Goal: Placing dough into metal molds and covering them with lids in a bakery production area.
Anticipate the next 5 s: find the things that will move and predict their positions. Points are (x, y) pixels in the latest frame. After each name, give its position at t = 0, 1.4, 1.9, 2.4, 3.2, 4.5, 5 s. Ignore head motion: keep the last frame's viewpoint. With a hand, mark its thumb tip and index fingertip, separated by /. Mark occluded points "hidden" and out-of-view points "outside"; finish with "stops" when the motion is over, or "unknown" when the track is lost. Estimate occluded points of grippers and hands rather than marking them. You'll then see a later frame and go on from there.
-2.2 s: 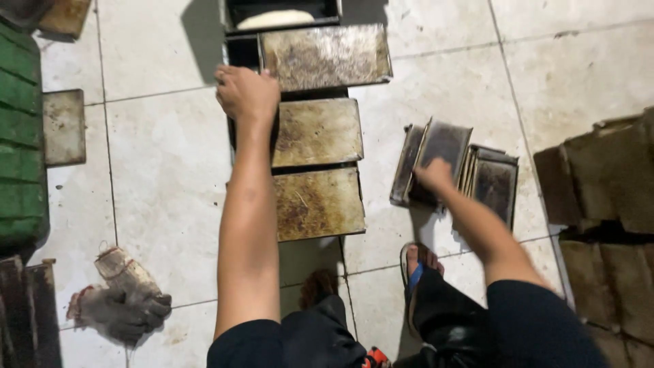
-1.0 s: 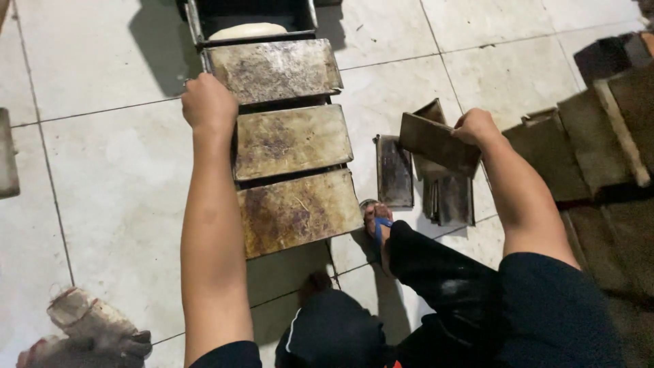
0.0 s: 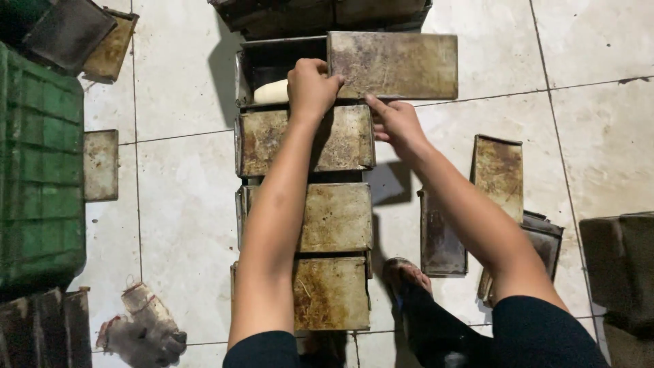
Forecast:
stained metal lid: (392, 66) (378, 75) (310, 90) (281, 85) (289, 58) stops
left hand: (341, 79)/(330, 75) (335, 79)/(310, 54) (254, 96)/(207, 102) (220, 96)/(219, 108) (222, 106)/(229, 117) (222, 301)/(240, 296) (224, 322)/(228, 307)
right hand: (371, 98)/(372, 114) (387, 118)/(358, 45) (380, 78)/(393, 47) (350, 100)/(350, 95) (423, 14)/(396, 1) (350, 109)/(341, 95) (347, 71)/(343, 74)

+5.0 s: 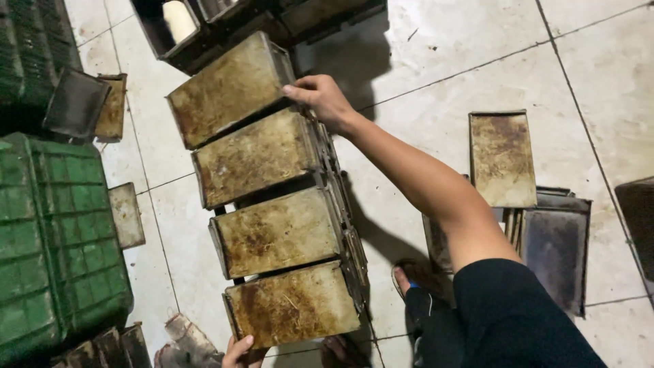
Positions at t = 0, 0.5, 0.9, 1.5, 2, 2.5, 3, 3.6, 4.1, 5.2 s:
stained metal lid: (437, 240) (437, 240) (437, 240) (437, 240) (446, 228) (454, 216) (462, 204) (461, 129) (484, 76) (417, 173)
four-pan metal loaf mold: hidden hidden hidden (219, 17) (204, 179) (162, 219) (242, 170) stops
left hand: (248, 341)/(252, 326) (240, 324)/(251, 303) unknown

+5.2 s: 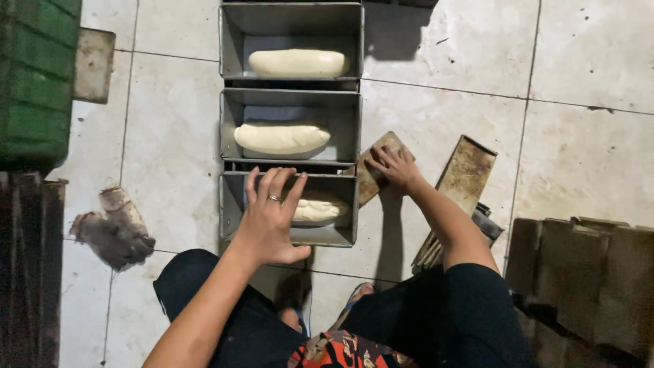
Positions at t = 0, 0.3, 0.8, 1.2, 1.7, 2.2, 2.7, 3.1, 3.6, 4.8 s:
stained metal lid: (465, 176) (465, 176) (465, 176) (465, 176) (465, 176) (465, 176) (465, 176) (465, 176) (482, 188) (427, 179)
stained metal lid: (380, 169) (400, 168) (407, 225) (392, 234) (389, 240) (370, 241) (346, 222) (286, 226) (298, 235) (298, 235)
left hand: (301, 246)/(305, 174) (306, 242)/(308, 169) (307, 247)/(306, 175) (305, 249)/(306, 192) (309, 250)/(311, 200) (313, 262)/(302, 197) (229, 229)/(227, 219) (226, 241)/(215, 228) (235, 237)/(222, 224) (383, 174)/(351, 127)
right hand: (385, 171)/(369, 161) (386, 164)/(368, 149) (394, 257)/(381, 186) (372, 271)/(364, 195) (364, 277)/(351, 202) (348, 267)/(356, 198) (399, 192)/(402, 170) (353, 190)/(380, 168) (483, 164)/(511, 158) (425, 221)/(410, 156)

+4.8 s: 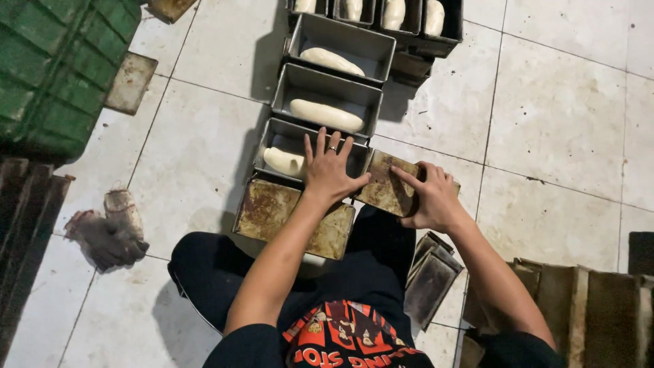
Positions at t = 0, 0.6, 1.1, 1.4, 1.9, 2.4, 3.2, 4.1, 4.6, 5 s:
stained metal lid: (406, 187) (404, 191) (403, 187) (399, 185) (395, 185) (388, 189) (331, 170) (317, 167) stops
stained metal lid: hidden hidden hidden hidden hidden hidden hidden (444, 282) (532, 141) (427, 145)
left hand: (372, 177)/(350, 141) (363, 179)/(353, 148) (333, 199)/(352, 143) (338, 194)/(351, 142) (340, 198)/(351, 145) (339, 201)/(353, 148) (274, 160)/(263, 169) (268, 161)/(266, 163) (268, 173)/(266, 181) (264, 171)/(262, 177)
right hand: (402, 223)/(394, 166) (399, 221)/(383, 168) (394, 221)/(382, 166) (386, 217)/(383, 164) (381, 220)/(379, 163) (377, 222)/(374, 163) (379, 143)/(400, 130) (429, 277)/(431, 280) (517, 158)/(544, 166) (433, 164)/(447, 166)

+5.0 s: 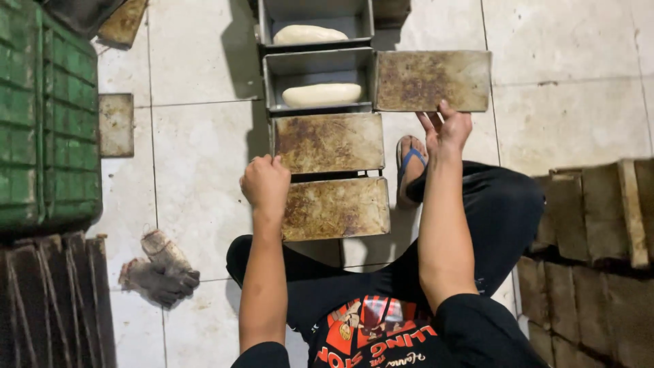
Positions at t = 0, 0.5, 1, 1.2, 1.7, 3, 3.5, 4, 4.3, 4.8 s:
stained metal lid: (432, 81) (432, 87) (422, 80) (421, 75) (424, 75) (426, 86) (415, 86) (342, 110) (314, 90) (314, 90)
stained metal lid: hidden hidden hidden hidden hidden hidden hidden hidden (483, 191) (471, 211)
left hand: (277, 165)/(276, 170) (381, 82)/(355, 51) (376, 83)/(355, 63) (374, 85)/(355, 61) (356, 128)/(370, 62) (360, 124)/(366, 72) (356, 124)/(364, 69) (302, 119)/(285, 117) (265, 116)/(255, 102) (271, 115)/(260, 103)
right hand: (444, 100)/(459, 96) (444, 108)/(448, 102) (438, 96)/(437, 95) (399, 96)/(400, 102) (401, 98)/(398, 101) (400, 99)/(395, 102) (427, 113)/(413, 115) (378, 82)/(374, 85) (448, 132)/(454, 119) (465, 222)/(492, 217)

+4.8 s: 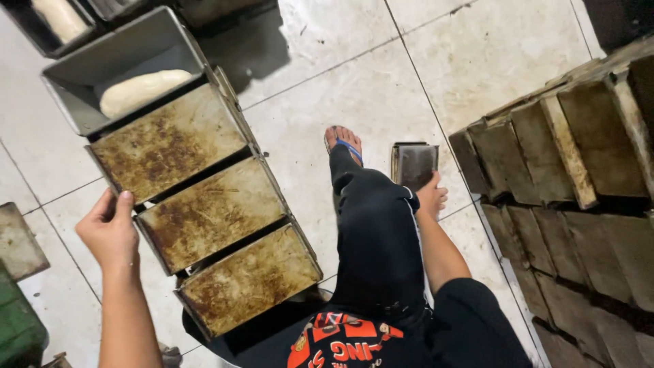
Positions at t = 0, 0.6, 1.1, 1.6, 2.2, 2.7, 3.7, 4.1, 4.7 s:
stained metal lid: (416, 172) (235, 76) (219, 13) (204, 12) (194, 35) (192, 35) (175, 29) (179, 23) (237, 50)
left hand: (126, 197)/(107, 189) (202, 81)/(202, 75) (161, 18)/outside (183, 25)/(135, 5) (185, 24)/(147, 21) (171, 25)/(142, 17) (152, 24)/(141, 24) (149, 29)/(128, 18) (183, 35)/(171, 37)
right hand: (414, 185)/(439, 169) (286, 101)/(237, 48) (284, 40)/outside (273, 41)/outside (257, 69)/outside (256, 71)/(185, 2) (251, 65)/outside (242, 59)/outside outside

